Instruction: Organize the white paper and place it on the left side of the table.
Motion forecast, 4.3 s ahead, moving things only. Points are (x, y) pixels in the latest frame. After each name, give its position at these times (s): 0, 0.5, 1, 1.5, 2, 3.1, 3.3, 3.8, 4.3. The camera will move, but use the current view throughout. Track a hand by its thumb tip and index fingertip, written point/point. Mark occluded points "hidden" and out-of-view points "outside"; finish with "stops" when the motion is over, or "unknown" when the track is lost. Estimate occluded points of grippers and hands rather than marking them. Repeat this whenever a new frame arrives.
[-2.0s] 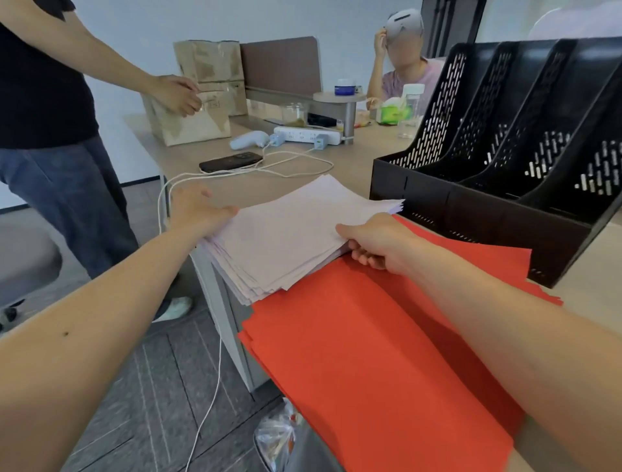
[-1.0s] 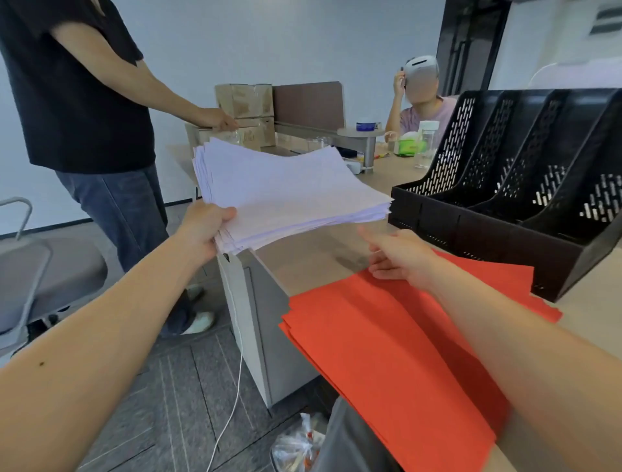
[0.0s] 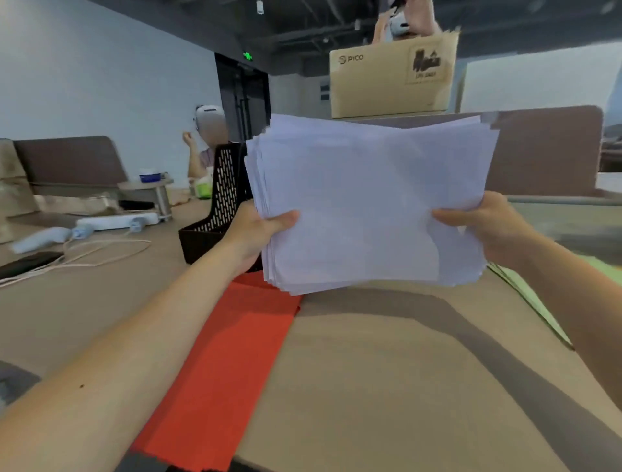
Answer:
stack of white paper: (369, 204) (467, 263) (447, 260) (447, 264) (451, 266) (442, 258) (441, 264) stops
left hand: (298, 215)/(295, 197) (393, 262)/(386, 239) (385, 254)/(372, 230) (385, 208)/(352, 198) (352, 181)/(349, 195) (391, 249)/(376, 229) (390, 246)/(375, 228) (390, 239)/(376, 220) (388, 259)/(377, 237)
right hand: (435, 216)/(430, 205) (553, 271)/(540, 253) (520, 258)/(517, 239) (521, 276)/(513, 247) (515, 266)/(516, 242) (560, 170)/(575, 204) (550, 181)/(552, 196) (552, 173)/(557, 186) (512, 257)/(509, 233)

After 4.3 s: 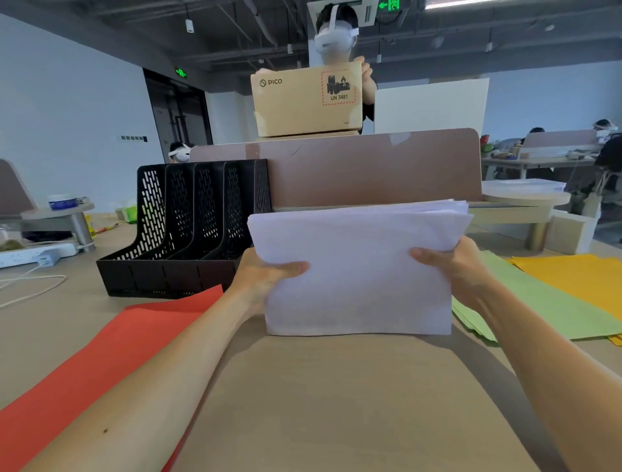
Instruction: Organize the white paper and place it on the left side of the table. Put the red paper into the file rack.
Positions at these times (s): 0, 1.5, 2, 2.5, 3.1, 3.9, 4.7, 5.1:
stack of white paper: (358, 271) (242, 283) (129, 235) (102, 162) (135, 188) (152, 204) (143, 208) (143, 208)
stack of red paper: (107, 360) (107, 360) (107, 360) (107, 360) (107, 360) (107, 360) (107, 360) (80, 422)
left hand: (311, 270)/(301, 250) (188, 290)/(192, 283) (88, 264)/(84, 266) (69, 195)/(68, 213) (116, 213)/(108, 215) (141, 242)/(123, 247) outside outside
right hand: (408, 258)/(409, 237) (275, 186)/(304, 202) (142, 135)/(166, 139) (122, 90)/(132, 97) (160, 126)/(158, 128) (178, 179)/(166, 174) (138, 348)/(149, 331) (139, 347)/(150, 328)

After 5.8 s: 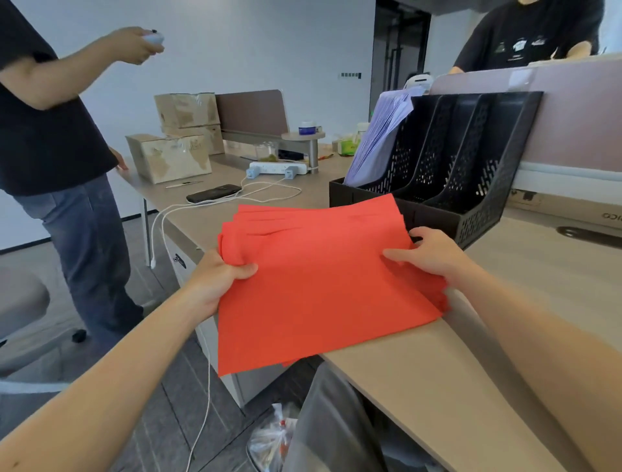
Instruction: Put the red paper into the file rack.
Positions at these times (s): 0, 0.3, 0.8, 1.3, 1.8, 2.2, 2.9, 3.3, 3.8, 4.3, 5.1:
stack of red paper: (326, 282) (370, 274) (568, 251) outside outside outside outside outside outside outside outside
left hand: (258, 270)/(259, 254) (300, 241)/(294, 229) (472, 186)/(474, 171) (541, 210)/(535, 194) (548, 236)/(528, 208) (553, 257)/(543, 230) (558, 237)/(552, 219) outside outside outside (600, 252)/(594, 222)
right hand: (380, 252)/(400, 240) (448, 253)/(443, 239) outside outside outside outside outside outside outside outside outside

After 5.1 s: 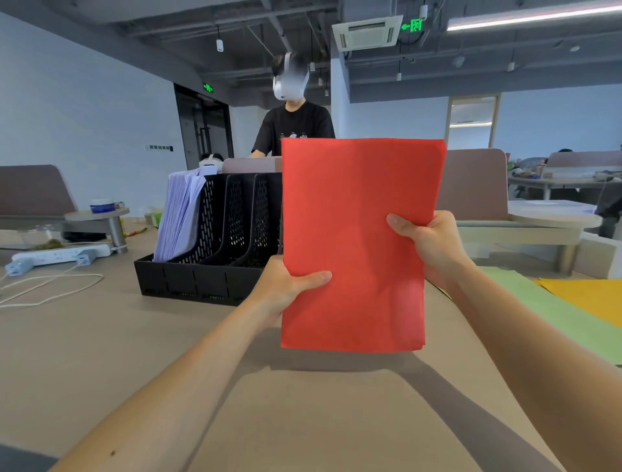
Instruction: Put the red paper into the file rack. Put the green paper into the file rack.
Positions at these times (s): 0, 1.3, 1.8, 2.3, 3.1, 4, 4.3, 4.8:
stack of red paper: (357, 245) (194, 188) (191, 185) (224, 195) (230, 212) hidden hidden hidden
stack of green paper: (559, 313) (559, 313) (559, 313) (559, 313) (559, 313) (559, 313) (559, 313) (535, 273)
left hand: (330, 277)/(324, 258) (161, 218)/(151, 240) (164, 211)/(154, 229) (189, 226)/(189, 220) (227, 230)/(216, 232) (462, 293)/(447, 288) (466, 280)/(443, 269) (486, 279)/(451, 264)
right hand: (385, 222)/(385, 220) (231, 147)/(235, 158) (218, 141)/(218, 142) (227, 158)/(238, 155) (247, 181)/(245, 182) (501, 274)/(504, 284) (531, 306)/(535, 302) (519, 314)/(520, 305)

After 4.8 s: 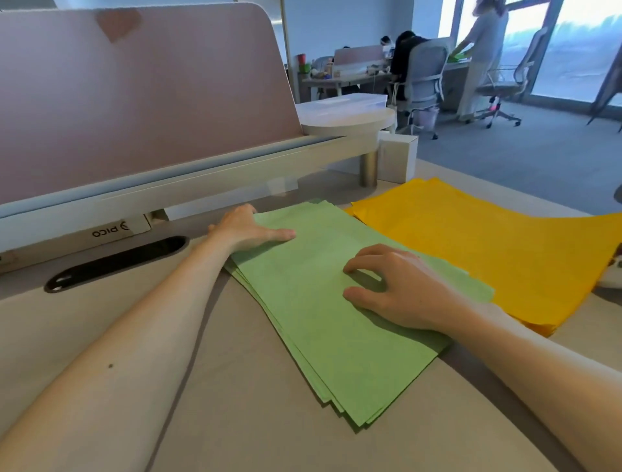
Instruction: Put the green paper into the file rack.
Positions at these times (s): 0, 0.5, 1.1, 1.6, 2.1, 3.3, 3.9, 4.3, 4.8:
stack of green paper: (350, 302) (344, 304) (337, 304) (288, 340) (266, 350) outside outside outside outside
left hand: (296, 231)/(254, 216) (275, 243)/(253, 230) (243, 225)/(244, 232) (134, 340)/(176, 311) (127, 406)/(143, 337) outside unknown
right hand: (341, 288)/(340, 264) (340, 291)/(334, 270) (342, 309)/(328, 292) (309, 326)/(309, 285) (334, 293)/(365, 238) outside/(251, 315) outside/(234, 330) (222, 426)/(229, 321) outside/(229, 332)

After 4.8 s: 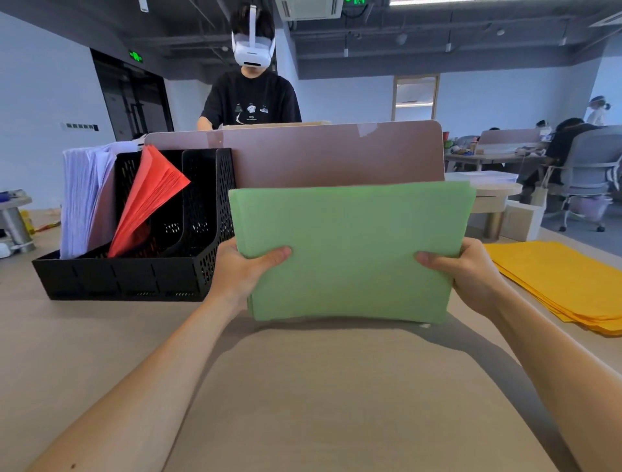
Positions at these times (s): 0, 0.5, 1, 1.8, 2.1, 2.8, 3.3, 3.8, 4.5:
stack of green paper: (352, 253) (351, 252) (352, 261) (351, 262) (354, 262) (356, 261) (356, 266) stops
left hand: (289, 255)/(278, 237) (299, 263)/(282, 241) (240, 216)/(268, 219) (255, 278)/(264, 268) (263, 278)/(265, 278) (248, 228)/(258, 232) (287, 253)/(280, 239) (297, 264)/(289, 247) (295, 262)/(289, 246)
right hand: (425, 264)/(414, 244) (412, 262)/(407, 240) (421, 268)/(407, 246) (424, 269)/(409, 251) (422, 273)/(408, 248) (419, 264)/(412, 245) (425, 274)/(414, 245) (435, 217)/(498, 160) (425, 210)/(432, 193)

